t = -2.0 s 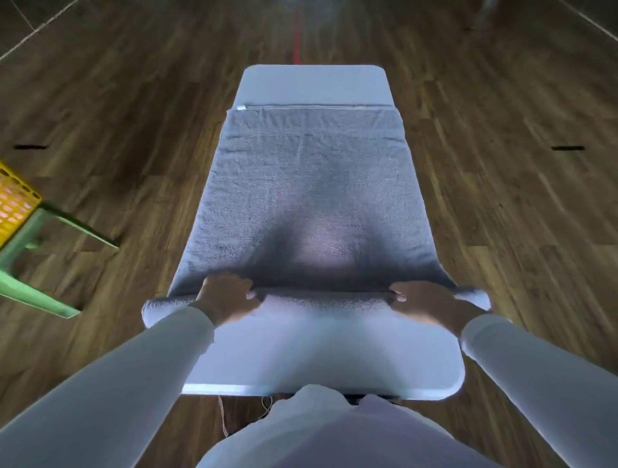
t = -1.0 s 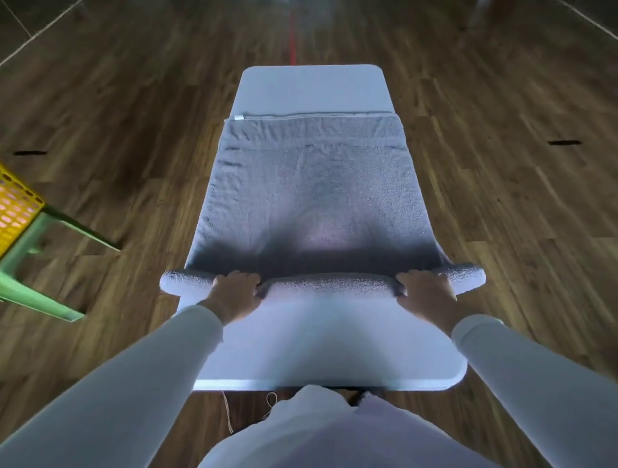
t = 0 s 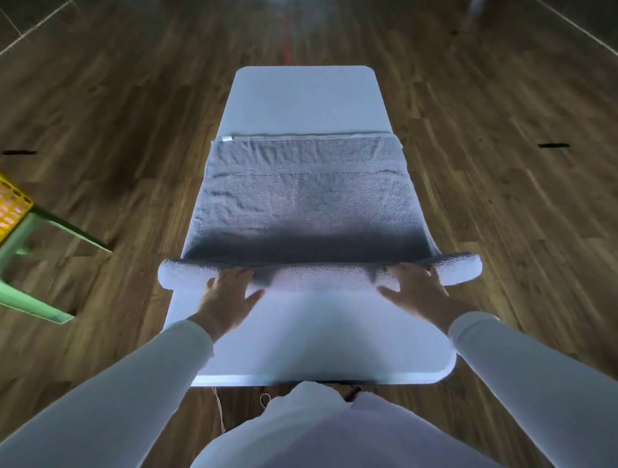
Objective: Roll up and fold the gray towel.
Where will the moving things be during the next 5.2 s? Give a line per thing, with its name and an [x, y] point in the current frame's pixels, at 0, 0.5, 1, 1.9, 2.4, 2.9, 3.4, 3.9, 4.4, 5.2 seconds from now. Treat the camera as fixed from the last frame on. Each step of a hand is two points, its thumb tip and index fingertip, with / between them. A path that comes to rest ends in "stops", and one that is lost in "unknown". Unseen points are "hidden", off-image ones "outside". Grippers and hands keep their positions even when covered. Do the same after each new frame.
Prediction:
thick gray towel: [309, 217] [310, 237] [309, 230] [306, 244] [306, 240] [307, 239] [306, 245] [305, 262] [309, 269] [307, 235]
left hand: [259, 289]/[251, 271] [252, 293]/[245, 289] [245, 306]/[247, 288] [247, 303]/[251, 287] [248, 293]/[241, 289] [250, 296]/[247, 266] [254, 272]/[247, 258] [252, 278]/[247, 266] [254, 285]/[241, 280] [246, 261]/[239, 229]
right hand: [382, 288]/[389, 269] [388, 293]/[392, 295] [385, 299]/[383, 286] [386, 295]/[387, 284] [387, 294]/[386, 291] [385, 301]/[386, 269] [389, 262]/[394, 255] [394, 283]/[398, 278] [390, 290]/[392, 285] [376, 258]/[376, 224]

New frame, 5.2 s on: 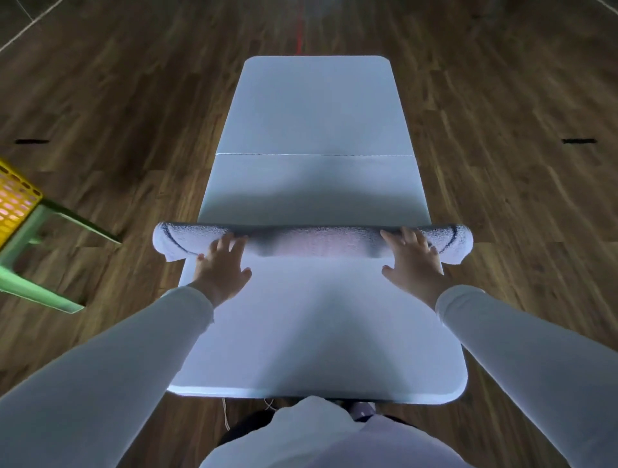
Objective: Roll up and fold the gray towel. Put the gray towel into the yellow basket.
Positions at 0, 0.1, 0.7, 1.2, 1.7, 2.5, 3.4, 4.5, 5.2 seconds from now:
thick gray towel: [314, 241] [314, 237] [308, 230] [302, 286] [312, 314] [303, 337] [284, 323] [275, 321] outside
left hand: [249, 267]/[243, 234] [247, 258]/[242, 227] [241, 228]/[243, 212] [235, 271]/[246, 256] [243, 276]/[236, 238] [254, 341]/[247, 284] [240, 319]/[251, 262] [234, 356]/[227, 320] outside
right hand: [385, 268]/[387, 231] [385, 255]/[384, 225] [368, 240]/[372, 221] [368, 291]/[359, 267] [366, 294]/[387, 252] [307, 282]/[301, 251] [313, 304]/[303, 292] [327, 322]/[307, 282] outside

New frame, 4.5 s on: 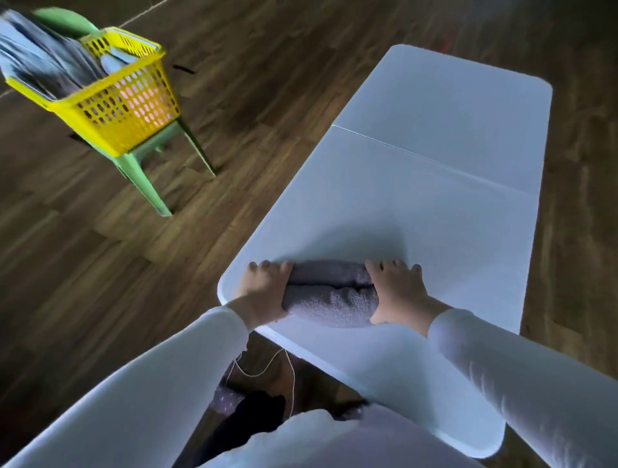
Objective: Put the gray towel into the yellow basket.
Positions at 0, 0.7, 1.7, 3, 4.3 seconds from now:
thick gray towel: [330, 293] [2, 293] outside [82, 28] [94, 30]
left hand: [285, 304]/[290, 272] outside outside [68, 34]/[82, 16] [81, 34]/[90, 16]
right hand: [377, 318]/[373, 273] [80, 293]/[63, 250] outside [91, 49]/[111, 27] [105, 52]/[120, 36]

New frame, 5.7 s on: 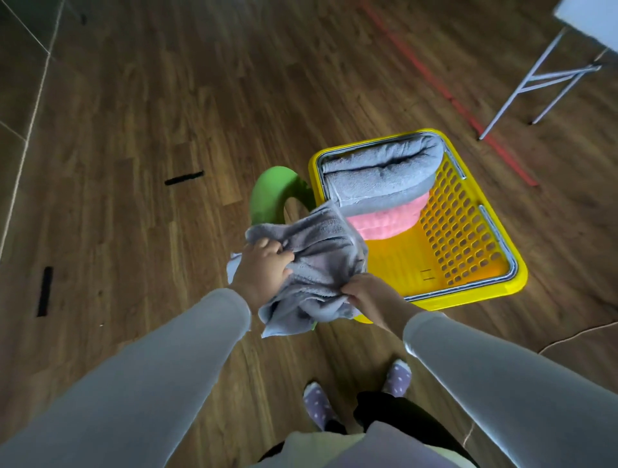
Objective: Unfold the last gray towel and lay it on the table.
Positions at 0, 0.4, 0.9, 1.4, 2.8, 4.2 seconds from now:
thin gray towel: [311, 270] [335, 283] outside outside outside outside
left hand: [284, 275]/[281, 266] [327, 231]/[317, 233] outside outside outside outside
right hand: [348, 301]/[351, 303] [401, 252]/[394, 248] outside outside outside outside

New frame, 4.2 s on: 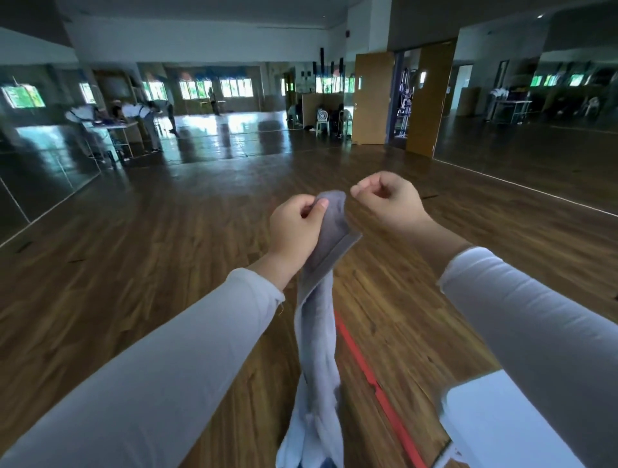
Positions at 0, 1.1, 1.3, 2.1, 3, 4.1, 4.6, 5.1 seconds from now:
thin gray towel: [317, 333] [345, 247] [343, 243] [327, 235] [330, 219] [365, 197] [418, 173] [476, 171]
left hand: [322, 200]/[324, 209] [321, 168]/[323, 174] [336, 188]/[333, 188] [326, 173]/[326, 179] [319, 151]/[315, 160] [319, 126]/[310, 137] [398, 82]/[386, 93] [470, 78]/[467, 86]
right hand: [354, 191]/[359, 193] [340, 168]/[341, 173] [341, 164]/[340, 167] [342, 160]/[341, 162] [344, 156]/[349, 164] [437, 116]/[435, 118] [507, 104]/[500, 108] [596, 95]/[590, 98]

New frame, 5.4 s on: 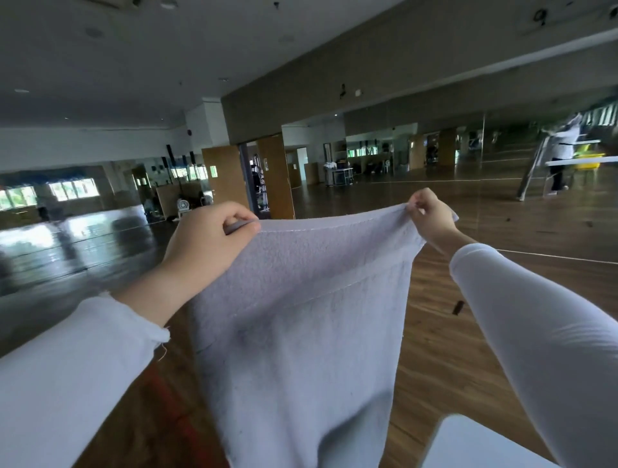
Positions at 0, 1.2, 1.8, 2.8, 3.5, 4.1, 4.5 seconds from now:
thin gray towel: [304, 328] outside hidden hidden hidden hidden hidden
right hand: [413, 204]/[411, 206] outside unknown

